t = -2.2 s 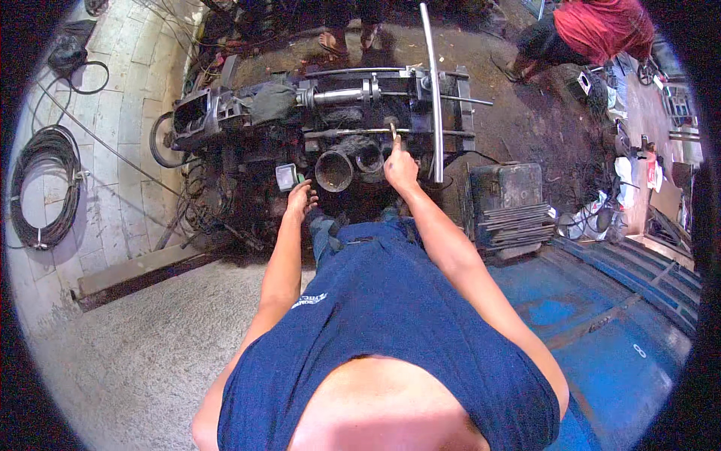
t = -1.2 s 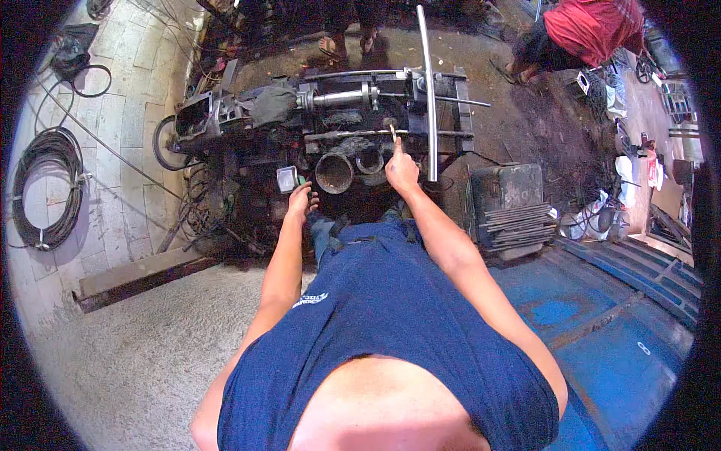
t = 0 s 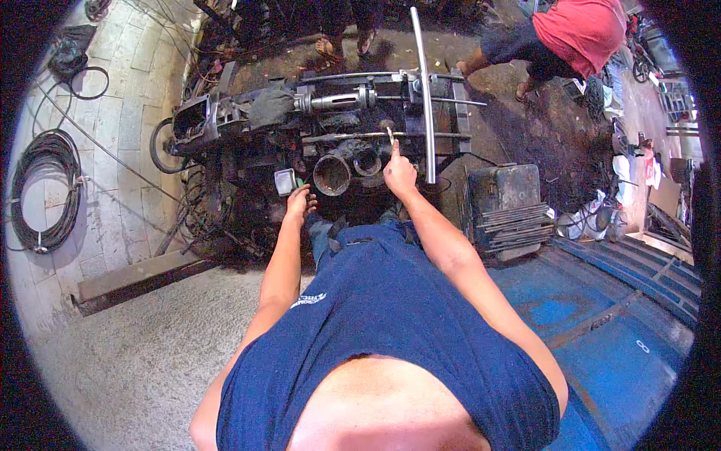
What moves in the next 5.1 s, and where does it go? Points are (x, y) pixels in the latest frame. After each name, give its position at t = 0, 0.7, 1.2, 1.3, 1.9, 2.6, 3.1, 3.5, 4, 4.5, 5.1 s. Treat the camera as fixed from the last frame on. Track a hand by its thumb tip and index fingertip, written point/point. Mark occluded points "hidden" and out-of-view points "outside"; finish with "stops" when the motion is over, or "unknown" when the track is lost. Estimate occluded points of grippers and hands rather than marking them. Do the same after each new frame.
small brush with red-tipped handle: (390, 135) (390, 134) (390, 115) (389, 106) (387, 138) stops
right hand: (393, 163)/(400, 139) (393, 162)/(400, 140) (384, 138)/(397, 123) (383, 129)/(398, 113) (386, 161)/(395, 140) (388, 160)/(397, 140) (388, 161)/(396, 142) (389, 164)/(397, 143) stops

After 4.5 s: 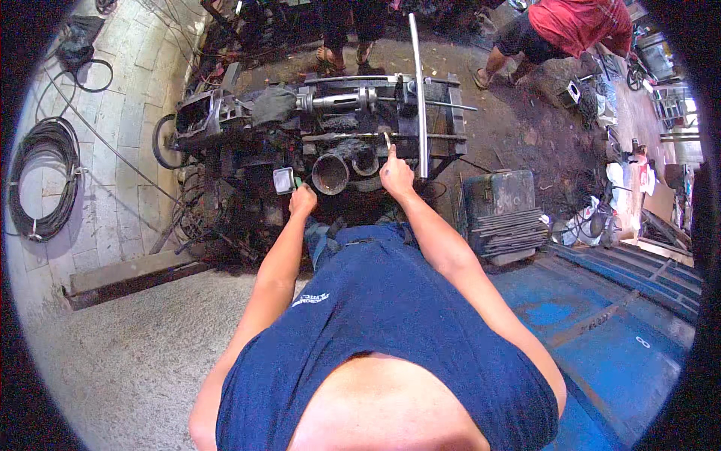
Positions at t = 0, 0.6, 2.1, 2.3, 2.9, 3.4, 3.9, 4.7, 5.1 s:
small brush with red-tipped handle: (388, 141) (388, 141) (381, 105) (381, 126) (376, 140) (459, 178) (441, 149) hidden hidden
right hand: (388, 165)/(397, 145) (390, 166)/(397, 146) (375, 128)/(393, 107) (377, 152)/(391, 130) (375, 152)/(382, 138) (461, 186)/(459, 183) (444, 156)/(441, 155) (395, 70)/(408, 48) (395, 72)/(407, 50)

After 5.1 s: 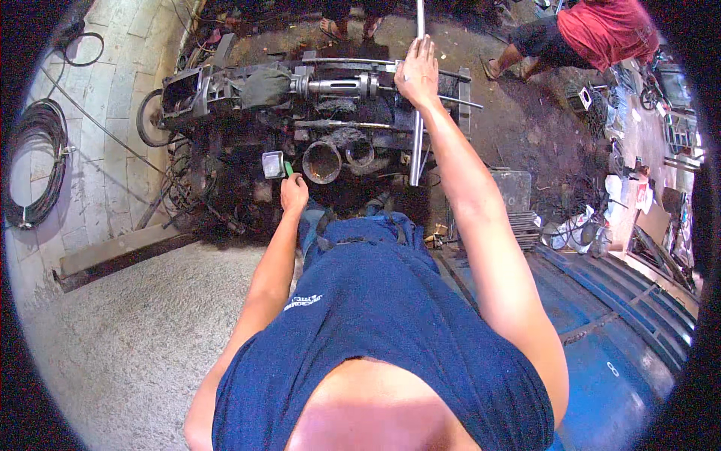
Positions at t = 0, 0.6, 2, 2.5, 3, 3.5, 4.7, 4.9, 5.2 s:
thin dark metal rod: (425, 161) (425, 161) (425, 161) (425, 161) (425, 161) (425, 161) (428, 150) (424, 154) (430, 189)
left hand: (300, 177)/(299, 175) (299, 177)/(299, 175) (297, 175)/(288, 172) (294, 174)/(288, 175) (294, 174)/(288, 175) (295, 176)/(289, 177) (287, 206)/(281, 205) (291, 208)/(286, 205) (294, 199)/(289, 194)
right hand: (404, 62)/(420, 39) (406, 61)/(423, 38) (407, 63)/(427, 40) (403, 63)/(427, 40) (402, 59)/(426, 41) (400, 62)/(426, 38) (421, 153)/(430, 156) (420, 165)/(422, 164) (429, 210)/(429, 212)

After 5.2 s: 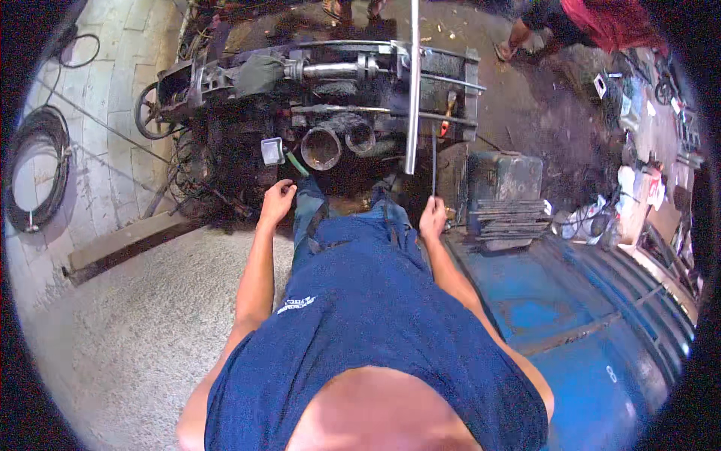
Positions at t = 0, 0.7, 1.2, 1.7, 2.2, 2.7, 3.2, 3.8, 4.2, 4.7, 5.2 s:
thin dark metal rod: (435, 175) (188, 110) (168, 118) (171, 112) (159, 84) (160, 85) (181, 107) (382, 188) (432, 141) hidden hidden
spoked pulley wheel: (153, 110) (153, 110) (169, 105) (173, 103) (177, 100) (171, 106) (174, 105) (154, 110) stops
left hand: (294, 186)/(289, 181) (154, 118)/(154, 116) (155, 93)/(160, 100) (160, 83)/(163, 93) (168, 79)/(170, 92) (160, 89)/(160, 98) (159, 87)/(162, 96) (189, 122)/(180, 122) (287, 178)/(282, 181) (286, 160)/(293, 165) (286, 154)/(290, 157)
right hand: (432, 198)/(433, 199) (221, 110)/(224, 120) (190, 116)/(185, 122) (193, 108)/(188, 113) (196, 72)/(212, 64) (195, 70)/(211, 60) (207, 115)/(222, 122) (384, 219)/(386, 230) (431, 153)/(433, 154) (444, 129)/(445, 130) (408, 44)/(425, 40)

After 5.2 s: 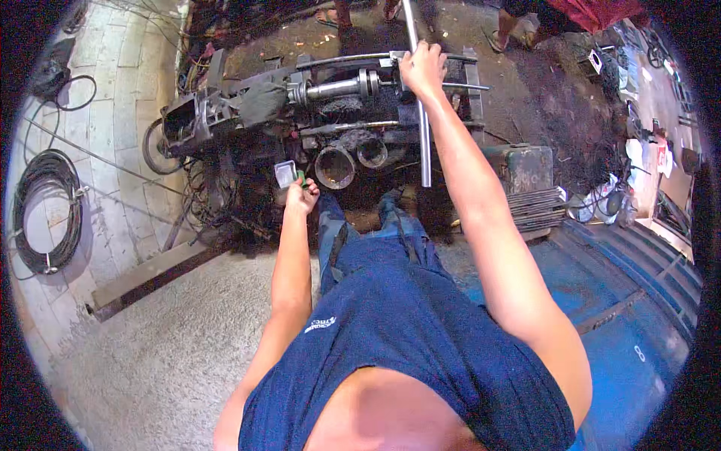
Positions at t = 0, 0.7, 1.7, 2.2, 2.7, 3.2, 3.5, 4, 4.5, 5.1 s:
left hand: (300, 176)/(305, 179) (299, 179)/(304, 178) (301, 177)/(303, 176) (299, 182)/(299, 178) (300, 182)/(298, 177) (302, 184)/(296, 179) (302, 183)/(297, 178) (313, 178)/(301, 182) (294, 82)/(291, 76) (300, 82)/(301, 81)
right hand: (406, 54)/(422, 47) (404, 55)/(420, 44) (403, 56)/(420, 45) (405, 54)/(419, 46) (400, 57)/(419, 46) (405, 55)/(419, 47) (406, 55)/(421, 48) (416, 46)/(423, 48) (448, 72)/(443, 71) (440, 63)/(437, 56)

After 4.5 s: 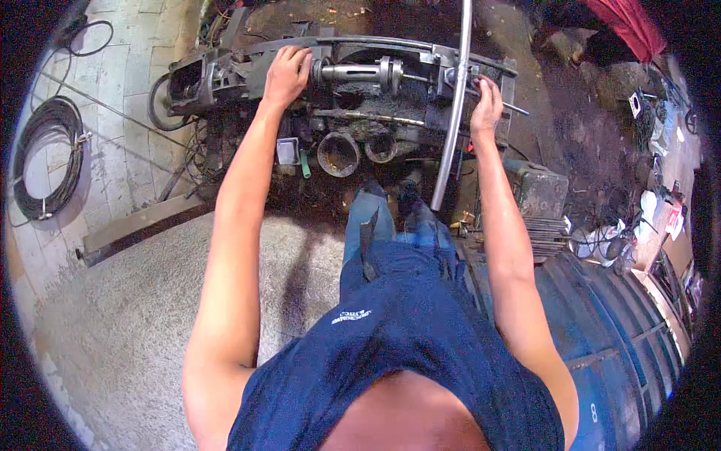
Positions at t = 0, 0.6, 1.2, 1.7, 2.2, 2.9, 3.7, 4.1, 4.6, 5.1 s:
left hand: (310, 58)/(308, 51) (317, 58)/(320, 55) stops
right hand: (483, 81)/(478, 78) (477, 69)/(475, 61) (463, 71)/(463, 60) (466, 68)/(466, 62) (454, 68)/(461, 60) (464, 64)/(458, 61) (478, 70)/(466, 66) stops

